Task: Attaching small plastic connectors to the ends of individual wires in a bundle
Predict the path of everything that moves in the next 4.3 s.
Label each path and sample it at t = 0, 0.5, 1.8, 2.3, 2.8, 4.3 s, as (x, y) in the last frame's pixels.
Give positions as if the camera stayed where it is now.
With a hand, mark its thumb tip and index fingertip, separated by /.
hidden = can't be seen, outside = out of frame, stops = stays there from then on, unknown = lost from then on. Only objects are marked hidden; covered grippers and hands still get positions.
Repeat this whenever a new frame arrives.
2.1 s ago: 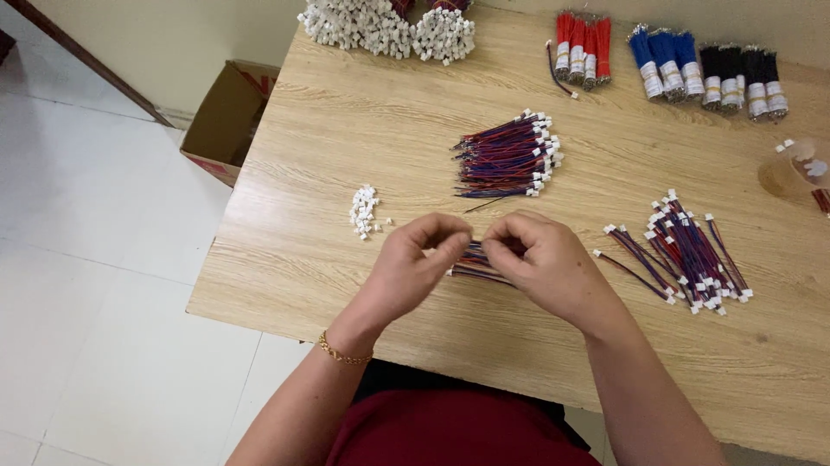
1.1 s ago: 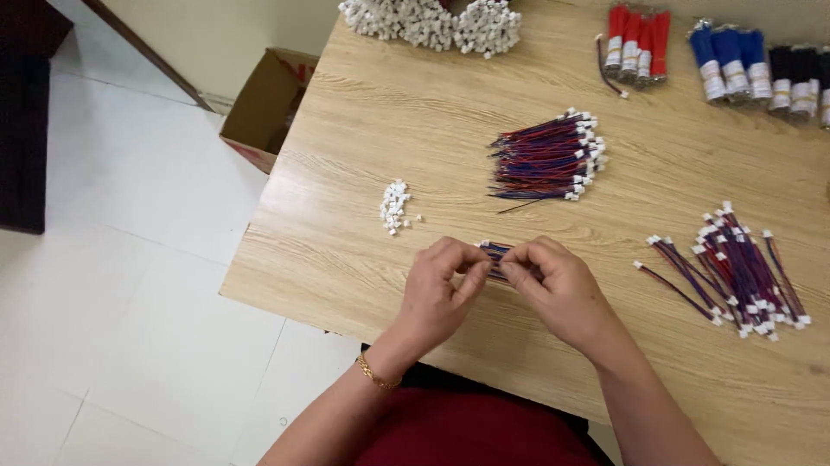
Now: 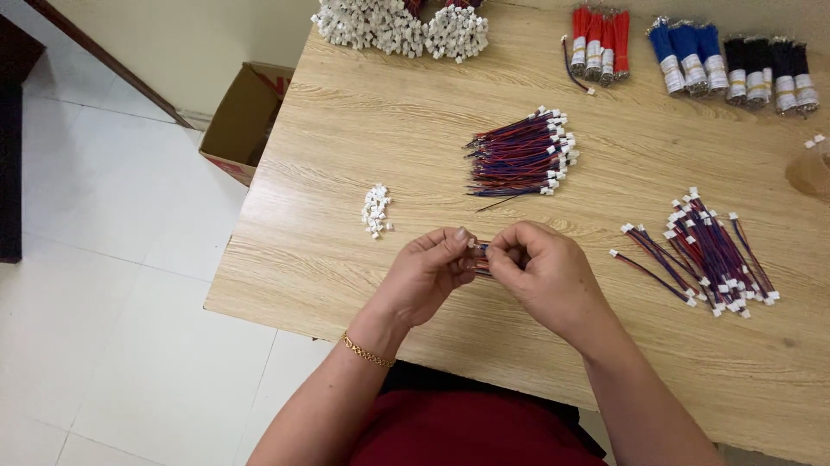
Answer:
red and blue wire set with white plug: (511, 197) (511, 197) (511, 197) (511, 197) (511, 197) (516, 226)
left hand: (465, 232)/(471, 241) (467, 235)/(474, 245) (470, 231)/(482, 243) (474, 233)/(480, 246) (478, 238)/(476, 243) (518, 211)/(541, 202)
right hand: (489, 256)/(495, 256) (491, 258)/(496, 262) (497, 254)/(503, 259) (496, 250)/(502, 257) (510, 234)/(513, 225) (540, 210)/(549, 197)

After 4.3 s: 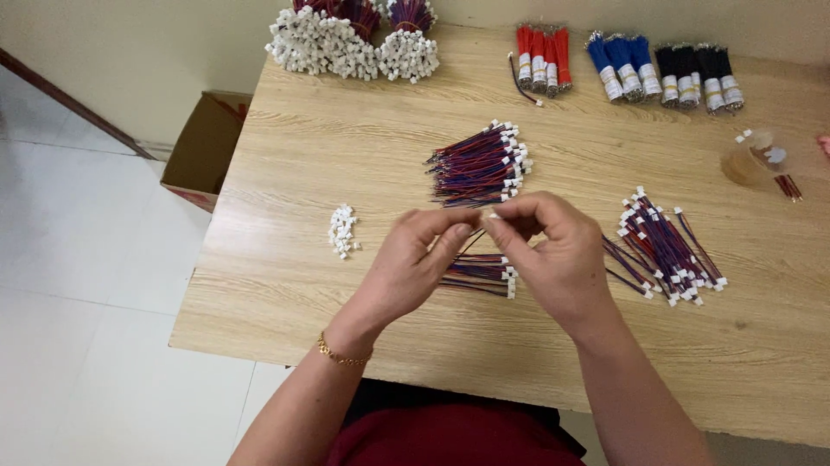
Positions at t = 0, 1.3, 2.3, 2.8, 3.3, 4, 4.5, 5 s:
red and blue wire set with white plug: (469, 238) (457, 257) (460, 254) (445, 269) (449, 258) (457, 259) (470, 255) (467, 257)
left hand: (470, 223)/(492, 213) (452, 260)/(450, 262) (445, 253)/(445, 254) (437, 271)/(434, 269) (352, 247)/(353, 241) (441, 265)/(447, 252) (442, 252)/(444, 243) (445, 252)/(448, 253)
right hand: (491, 220)/(498, 208) (461, 258)/(461, 254) (466, 263)/(466, 262) (450, 270)/(448, 265) (445, 261)/(446, 260) (452, 262)/(455, 262) (463, 256)/(466, 259) (458, 257)/(462, 261)

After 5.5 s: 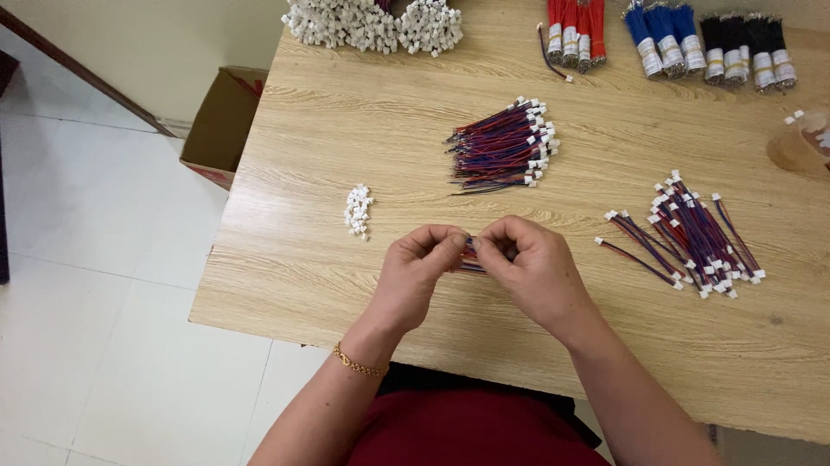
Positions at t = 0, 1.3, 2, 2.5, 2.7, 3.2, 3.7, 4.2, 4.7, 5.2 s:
right hand: (476, 244)/(479, 248) (477, 254)/(484, 259) (481, 256)/(485, 260) (482, 255)/(490, 257) (479, 257)/(486, 261) (476, 254)/(469, 247) (480, 255)/(486, 256) (484, 250)/(488, 255) (482, 244)/(484, 255) (534, 192)/(534, 184)

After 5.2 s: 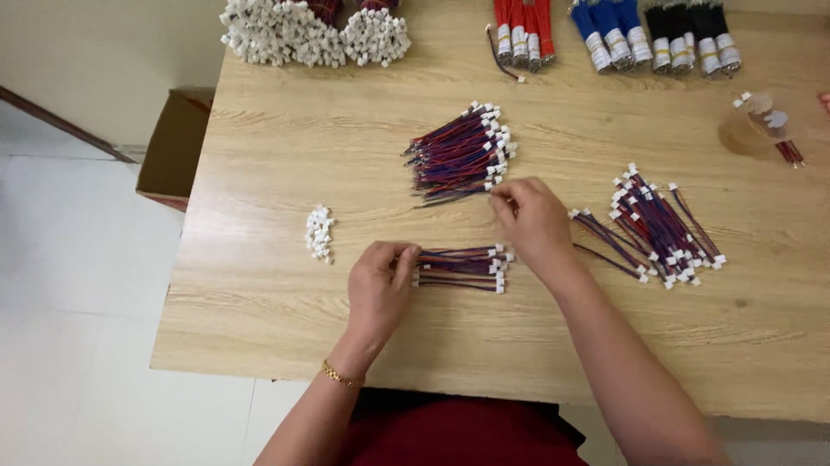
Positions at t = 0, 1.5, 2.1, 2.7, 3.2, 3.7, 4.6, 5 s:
red and blue wire set with white plug: (454, 198) (471, 237) (461, 247) (447, 251) (445, 246) (446, 246) (431, 257) (431, 262)
left hand: (414, 246)/(414, 249) (428, 245)/(434, 248) (404, 241)/(418, 240) (424, 246)/(426, 247) (419, 243)/(426, 248) (422, 242)/(429, 246) (416, 253)/(418, 252) (330, 271)/(318, 263)
right hand: (495, 197)/(495, 189) (482, 239)/(479, 218) (458, 252)/(454, 251) (450, 258)/(448, 258) (444, 250)/(443, 244) (446, 251)/(446, 249) (437, 254)/(432, 247) (428, 267)/(428, 264)

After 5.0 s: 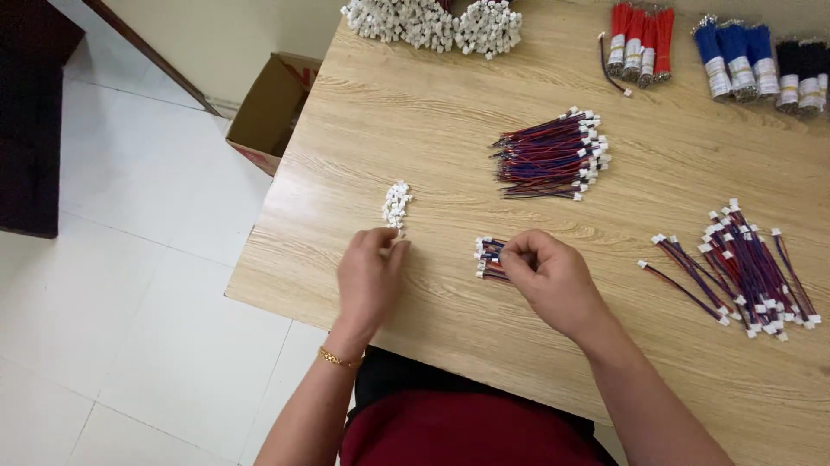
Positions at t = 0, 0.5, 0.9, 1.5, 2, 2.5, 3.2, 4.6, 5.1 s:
red and blue wire set with white plug: (508, 255) (504, 262) (518, 263) (523, 265) (523, 265) (524, 260) (523, 259) (535, 248) (535, 248)
red and blue wire set with white plug: hidden hidden hidden hidden hidden hidden hidden (544, 191) (565, 208)
left hand: (404, 244)/(394, 234) (410, 238)/(403, 235) (481, 255)/(478, 240) (493, 259)/(494, 248) (492, 262)/(496, 249) (499, 257)/(503, 245) (492, 252)/(496, 244) (497, 242)/(500, 223) (533, 196)/(538, 192)
right hand: (504, 259)/(504, 256) (496, 266)/(499, 267) (510, 270)/(517, 270) (519, 269)/(524, 271) (516, 269)/(522, 273) (512, 262)/(518, 269) (515, 269)/(520, 268) (567, 206)/(576, 198) (591, 226)/(603, 217)

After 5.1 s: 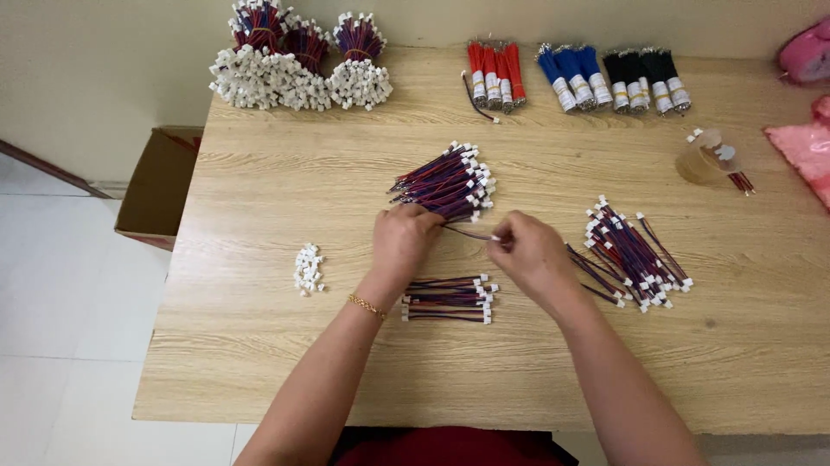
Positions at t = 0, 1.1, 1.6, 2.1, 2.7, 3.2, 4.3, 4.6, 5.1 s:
red and blue wire set with white plug: (467, 233) (473, 286) (436, 288) (436, 292) (426, 278) (410, 296) stops
left hand: (438, 227)/(441, 222) (433, 299)/(443, 292) (414, 293)/(421, 291) (419, 299)/(423, 293) (407, 278)/(412, 278) (399, 298)/(399, 298) (387, 299)/(377, 282) (386, 299)/(384, 284) (384, 301)/(386, 286)
right hand: (491, 247)/(498, 236) (508, 291)/(512, 279) (440, 284)/(435, 273) (437, 304)/(441, 295) (433, 281)/(432, 281) (415, 296)/(414, 294) (400, 313)/(406, 313) stops

